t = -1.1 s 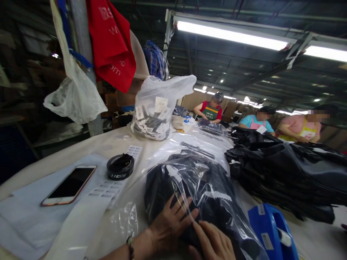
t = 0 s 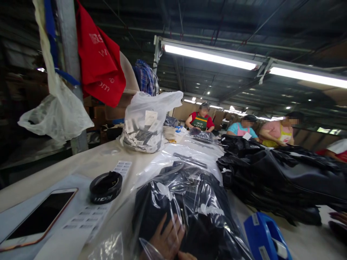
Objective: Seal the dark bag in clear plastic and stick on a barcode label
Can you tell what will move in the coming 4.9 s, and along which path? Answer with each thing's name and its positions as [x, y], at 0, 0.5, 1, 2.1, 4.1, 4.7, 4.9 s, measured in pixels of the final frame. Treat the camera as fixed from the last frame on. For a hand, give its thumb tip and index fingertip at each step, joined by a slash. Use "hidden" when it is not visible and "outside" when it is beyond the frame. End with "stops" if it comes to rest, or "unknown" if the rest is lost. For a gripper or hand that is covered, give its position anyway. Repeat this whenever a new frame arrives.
clear plastic packaging bag: [182, 215] [183, 217] [184, 220] [180, 226] [176, 231] stops

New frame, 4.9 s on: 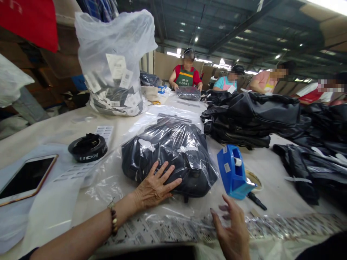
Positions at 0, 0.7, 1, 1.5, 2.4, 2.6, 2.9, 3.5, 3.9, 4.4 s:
left hand: [171, 194]/[181, 180] [182, 191]/[179, 181] [182, 193]/[186, 178] [181, 194]/[191, 181] [184, 198]/[190, 181] [184, 200]/[190, 181] [179, 199]/[190, 182] [179, 200]/[178, 193] [177, 185]/[176, 191] [181, 184]/[176, 191]
right hand: [218, 210]/[227, 197] [228, 216]/[233, 203] [230, 219]/[233, 206] [230, 226]/[232, 212] [201, 225]/[191, 216] [197, 214]/[189, 208] [194, 199]/[193, 200] [193, 189]/[197, 199] [208, 191]/[208, 197] [208, 189]/[214, 199]

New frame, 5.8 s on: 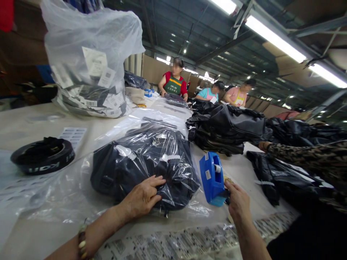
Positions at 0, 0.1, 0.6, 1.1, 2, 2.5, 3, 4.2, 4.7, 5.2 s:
dark backpack: [147, 165] [148, 165] [149, 167] [150, 167] [148, 166] [148, 166] [149, 167] [153, 171] stops
clear plastic packaging bag: [142, 170] [142, 170] [143, 171] [145, 171] [143, 170] [143, 169] [144, 171] [152, 171] stops
strip of clear tape: [224, 185] [226, 189] [227, 197] hidden hidden hidden hidden hidden hidden hidden
left hand: [160, 197]/[152, 206] [160, 197]/[152, 206] [159, 197]/[152, 206] [161, 199]/[156, 205] [161, 199]/[165, 194] [161, 199]/[165, 195] [157, 208]/[159, 198] [98, 191]/[90, 191] [95, 192]/[88, 198] [108, 188]/[102, 193]
right hand: [227, 181]/[225, 185] [229, 185]/[228, 188] [227, 203]/[226, 205] unknown

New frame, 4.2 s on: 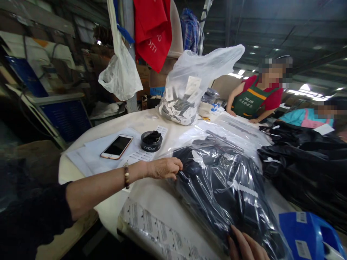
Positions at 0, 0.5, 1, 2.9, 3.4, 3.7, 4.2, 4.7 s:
dark backpack: [225, 191] [225, 189] [224, 191] [224, 191] [222, 191] [217, 185] [210, 174] [211, 173]
clear plastic packaging bag: [224, 191] [224, 189] [223, 191] [227, 194] [222, 191] [217, 185] [210, 174] [211, 173]
left hand: [175, 181]/[172, 178] [175, 181]/[170, 182] [182, 183]/[178, 184] [184, 179]/[180, 181] [182, 180]/[179, 181] [182, 180]/[178, 181] [181, 178]/[180, 182] [180, 177]/[179, 181]

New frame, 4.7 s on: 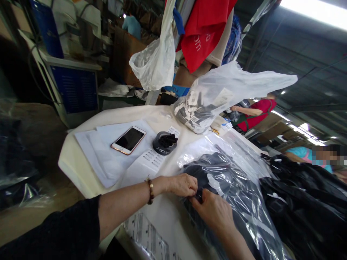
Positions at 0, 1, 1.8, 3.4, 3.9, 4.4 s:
dark backpack: [230, 202] [232, 208] [235, 217] hidden hidden [223, 221]
clear plastic packaging bag: [230, 202] [232, 208] [235, 217] hidden hidden [223, 219]
right hand: [195, 196]/[202, 203] [205, 199]/[216, 202] [230, 241]/[228, 230] unknown

